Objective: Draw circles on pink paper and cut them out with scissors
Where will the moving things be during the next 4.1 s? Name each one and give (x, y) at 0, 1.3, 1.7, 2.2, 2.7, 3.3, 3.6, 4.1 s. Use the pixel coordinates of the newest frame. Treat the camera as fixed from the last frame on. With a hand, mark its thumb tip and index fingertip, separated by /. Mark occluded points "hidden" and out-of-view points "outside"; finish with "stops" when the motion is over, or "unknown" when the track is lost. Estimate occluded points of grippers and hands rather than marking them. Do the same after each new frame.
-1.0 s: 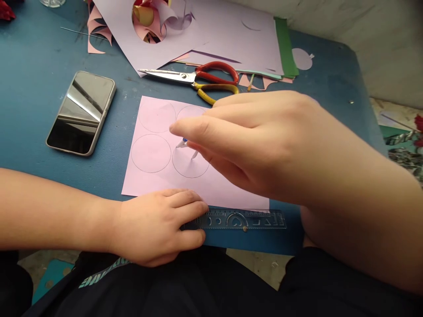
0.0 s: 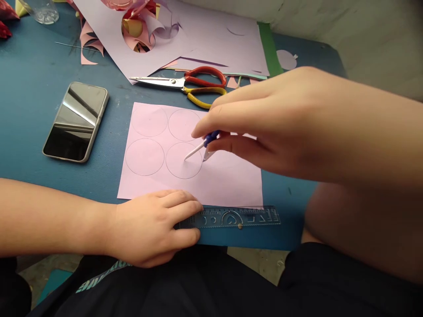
white and blue drawing compass: (206, 144) (243, 106) (242, 108) (245, 105) (244, 106) (237, 107) stops
left hand: (177, 241)/(192, 234) (179, 234)/(195, 228) (183, 234)/(195, 228) (181, 235)/(195, 229) (184, 237)/(195, 228) stops
right hand: (207, 138)/(205, 149) (249, 84)/(250, 99) (265, 89)/(248, 103) (270, 88)/(252, 101) (268, 86)/(251, 104) (244, 87)/(241, 104) (258, 91)/(241, 105) (267, 88)/(237, 105)

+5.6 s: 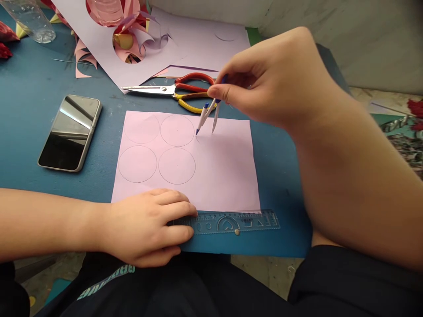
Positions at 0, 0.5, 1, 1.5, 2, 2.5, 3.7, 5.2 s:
white and blue drawing compass: (211, 109) (227, 102) (215, 117) (211, 127) (210, 122) (212, 120) (215, 120) (219, 122)
right hand: (204, 96)/(216, 100) (230, 89)/(262, 92) (213, 104)/(226, 115) (224, 119)/(241, 129) (216, 109)/(219, 115) (217, 108)/(217, 112) (224, 105)/(220, 106) (234, 102)/(216, 105)

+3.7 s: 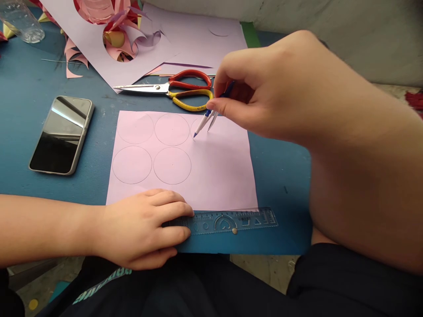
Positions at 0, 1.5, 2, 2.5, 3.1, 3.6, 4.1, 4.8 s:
white and blue drawing compass: (208, 118) (213, 120) (216, 110) (219, 100) (229, 117) (223, 122) (216, 128) (209, 126)
left hand: (176, 245)/(185, 236) (177, 248)/(186, 235) (177, 247)/(186, 235) (176, 247)/(186, 236) (176, 245)/(186, 235) (175, 246)/(186, 236) (171, 241)/(187, 234) (168, 234)/(186, 218)
right hand: (217, 103)/(213, 104) (227, 100)/(209, 104) unknown

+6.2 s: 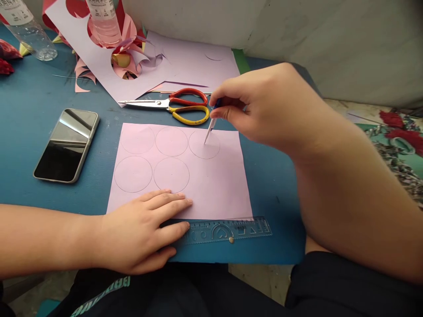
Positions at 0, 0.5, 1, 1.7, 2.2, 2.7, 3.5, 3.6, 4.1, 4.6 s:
white and blue drawing compass: (212, 123) (209, 132) (206, 142) (235, 151) (227, 155) (224, 154) (226, 154) (225, 157) (222, 183) (218, 169)

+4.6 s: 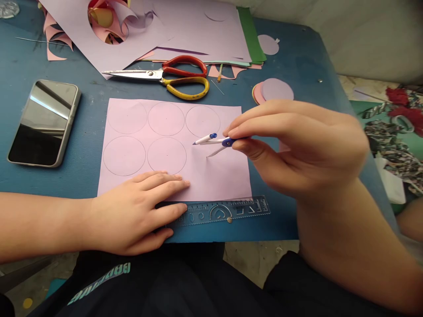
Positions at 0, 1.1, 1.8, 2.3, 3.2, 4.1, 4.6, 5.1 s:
white and blue drawing compass: (217, 143) (222, 130) (222, 139) (208, 145) (207, 143) (228, 133) (236, 150) (221, 154)
right hand: (229, 140)/(218, 151) (230, 117)/(238, 122) (243, 137)/(225, 138) (245, 126)/(212, 144) (232, 130)/(208, 144) (246, 126)/(233, 132) (251, 151)/(276, 170) unknown

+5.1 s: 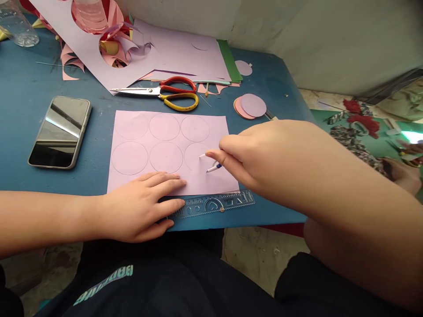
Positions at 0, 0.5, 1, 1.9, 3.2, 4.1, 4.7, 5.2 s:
white and blue drawing compass: (212, 153) (200, 157) (225, 156) (198, 153) (227, 142) (274, 110) hidden hidden
left hand: (166, 216)/(180, 205) (167, 216)/(179, 204) (168, 217)/(180, 205) (169, 217)/(181, 204) (165, 216)/(180, 204) (165, 215)/(179, 205) (165, 213)/(181, 202) (159, 148)/(151, 112)

